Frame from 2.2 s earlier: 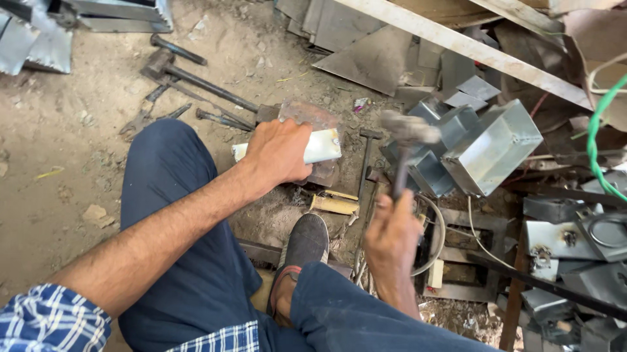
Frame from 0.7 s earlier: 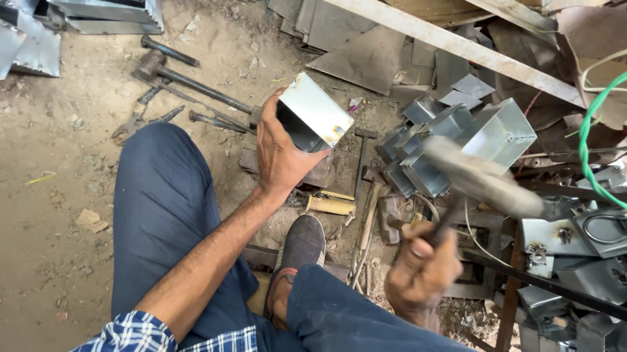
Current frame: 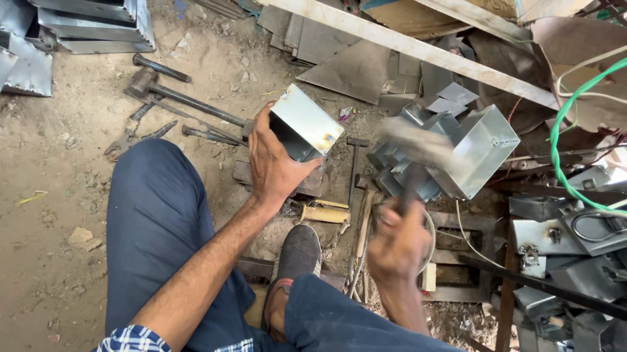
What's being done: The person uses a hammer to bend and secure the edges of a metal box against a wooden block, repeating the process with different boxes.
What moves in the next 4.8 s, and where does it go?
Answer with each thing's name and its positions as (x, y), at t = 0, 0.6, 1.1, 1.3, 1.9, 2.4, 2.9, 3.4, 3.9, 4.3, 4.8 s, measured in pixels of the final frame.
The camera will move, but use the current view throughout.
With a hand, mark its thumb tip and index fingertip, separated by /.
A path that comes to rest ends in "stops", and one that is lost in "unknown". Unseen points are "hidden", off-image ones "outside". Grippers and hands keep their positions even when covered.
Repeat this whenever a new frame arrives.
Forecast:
ball-peen hammer with metal handle: (414, 171) (365, 227) (363, 230) (362, 235) (370, 228) (359, 225) (348, 216) (339, 195) (320, 171) (322, 175) (308, 174)
open sheet-metal box: (304, 124) (301, 148) (265, 117) (264, 114) (276, 149) (263, 142) (323, 134) (328, 128) (330, 127) (334, 128) (336, 125)
left hand: (324, 157)/(270, 107) (289, 145)/(276, 129) (251, 119)/(265, 120) (232, 112)/(261, 113) (240, 153)/(263, 131) (257, 114)/(256, 115) (338, 125)/(324, 96) (349, 115)/(325, 110) (349, 119)/(321, 126) (352, 117)/(319, 127) (354, 118)/(321, 124)
right hand: (388, 210)/(383, 212) (357, 263)/(371, 253) (356, 265)/(368, 257) (355, 269)/(367, 262) (361, 265)/(374, 256) (355, 258)/(355, 258) (343, 247)/(343, 253) (334, 234)/(344, 201) (318, 204)/(326, 175) (316, 208)/(326, 181) (307, 213)/(314, 182)

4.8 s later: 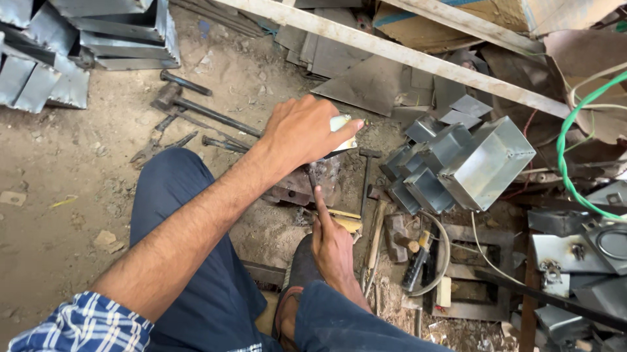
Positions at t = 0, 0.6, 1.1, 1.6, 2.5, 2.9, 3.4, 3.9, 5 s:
ball-peen hammer with metal handle: (315, 182) (312, 173) (322, 166) (349, 185) (369, 178) (348, 163) (381, 157) (357, 193) (353, 200)
open sheet-metal box: (341, 135) (333, 141) (334, 142) (349, 136) (292, 183) (295, 182) (292, 186) (278, 182) (283, 176)
left hand: (359, 128)/(327, 134) (355, 126)/(332, 125) (358, 128)/(334, 124) (369, 126)/(340, 135) (281, 205)/(252, 183) (283, 205)/(264, 188) (284, 206)/(252, 190) (261, 201)/(270, 194) (271, 195)/(270, 174)
right hand: (315, 221)/(321, 190) (314, 221)/(317, 183) (318, 204)/(323, 168) (343, 226)/(351, 190) (367, 224)/(375, 192) (352, 203)/(363, 169) (367, 206)/(385, 175) (340, 229)/(362, 199) (335, 228)/(345, 204)

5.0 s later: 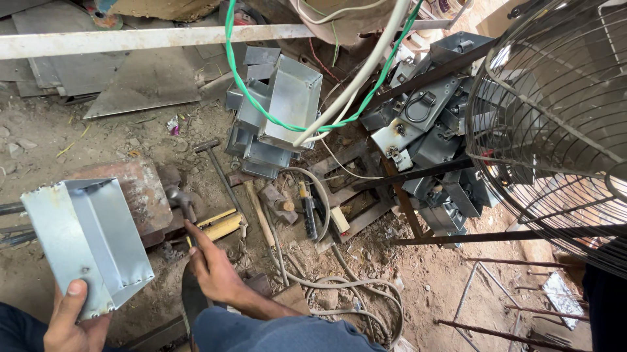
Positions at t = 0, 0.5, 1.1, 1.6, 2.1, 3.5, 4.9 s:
ball-peen hammer with metal handle: (188, 215) (198, 219) (164, 224) (166, 241) stops
open sheet-metal box: (88, 244) (93, 247) (85, 244) (83, 251) (83, 251) (86, 246) (61, 255)
large fan with wire cage: (558, 132) (558, 132) (558, 132) (558, 132) (558, 132) hidden (519, 156)
left hand: (79, 279)/(73, 251) (86, 279)/(75, 253) (82, 284)/(90, 253) (82, 283)/(93, 250) (78, 286)/(84, 257) (76, 283)/(102, 259) (59, 296)/(79, 262)
right hand: (193, 251)/(189, 221) (195, 255)/(204, 214) (174, 261)/(176, 220) (255, 197)/(252, 190) (486, 27)/(454, 28) (206, 239)/(208, 218) (582, 269)/(571, 261)

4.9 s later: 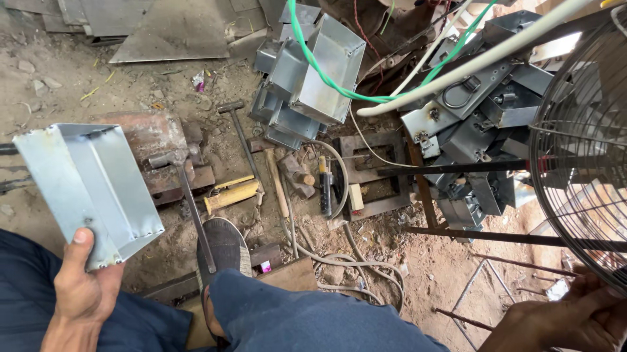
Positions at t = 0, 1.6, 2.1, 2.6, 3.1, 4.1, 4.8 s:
open sheet-metal box: (88, 194) (88, 197) (115, 197) (116, 198) (115, 196) (122, 200) (154, 149)
large fan with wire cage: (586, 152) outside outside outside (625, 141) (587, 129) outside
left hand: (84, 232)/(104, 203) (96, 237)/(87, 210) (109, 221)/(102, 204) (114, 224)/(102, 204) (111, 222)/(101, 203) (124, 226)/(115, 204) (417, 184)/(427, 175)
right hand: (625, 285)/(614, 275) (399, 173)/(390, 165) (513, 176)/(526, 179) (489, 170)/(535, 181) (493, 179)/(530, 178) (510, 185)/(511, 176) (514, 196)/(519, 195)

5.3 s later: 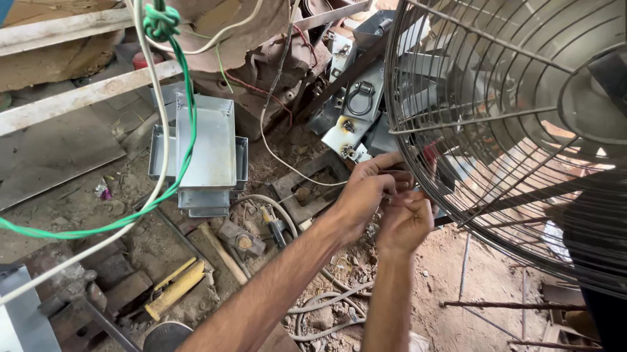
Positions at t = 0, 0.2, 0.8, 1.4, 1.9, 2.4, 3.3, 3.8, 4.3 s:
large fan with wire cage: (524, 122) (526, 119) (558, 115) (542, 119) (541, 121) (527, 123) (527, 134) (514, 138) (527, 135)
left hand: (392, 193)/(417, 163) (387, 193)/(413, 164) (387, 208)/(422, 175) (393, 221)/(427, 173) (417, 221)/(444, 181) (428, 187)/(438, 175) (429, 187)/(434, 183) (439, 183)/(437, 181) (438, 186)/(438, 182)
right hand: (410, 197)/(412, 189) (448, 187)/(449, 181) (459, 159)/(472, 148) (467, 138)/(467, 130) (478, 165)/(475, 154) (452, 169)/(431, 160) (446, 162)/(425, 155) (400, 186)/(387, 175) (438, 180)/(427, 167)

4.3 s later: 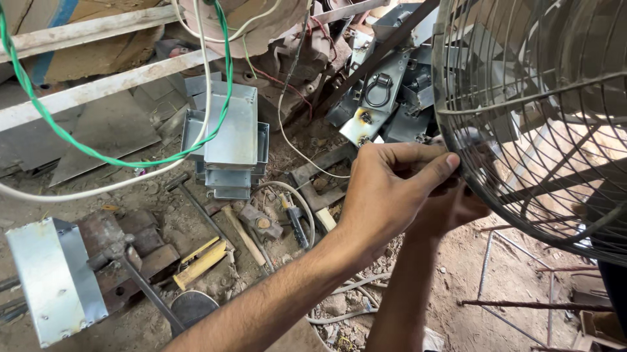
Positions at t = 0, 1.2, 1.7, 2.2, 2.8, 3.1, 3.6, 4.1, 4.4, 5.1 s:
ball-peen hammer with metal handle: (144, 286) (144, 286) (144, 286) (144, 286) (144, 286) (144, 286) (144, 286) (144, 286) (125, 288) (110, 301)
open sheet-metal box: (56, 280) (56, 280) (56, 280) (56, 280) (56, 280) (56, 280) (56, 280) (56, 280) (56, 280) outside
large fan with wire cage: (541, 108) (526, 116) (505, 101) (510, 119) (501, 113) (499, 116) (533, 105) (533, 105) hidden hidden
left hand: (450, 163)/(451, 160) (429, 160)/(430, 159) (426, 148)/(428, 143) (424, 158)/(424, 155) (425, 158)/(425, 155) (425, 159)/(425, 154) (286, 264)/(295, 236) unknown
right hand: (455, 168)/(444, 156) (508, 135)/(502, 124) (491, 135)/(480, 137) (469, 124)/(474, 124) (458, 119)/(431, 130) (455, 136)/(458, 135) (345, 250)/(339, 238) (173, 276)/(176, 253) (151, 308)/(146, 299) (144, 321)/(135, 319)

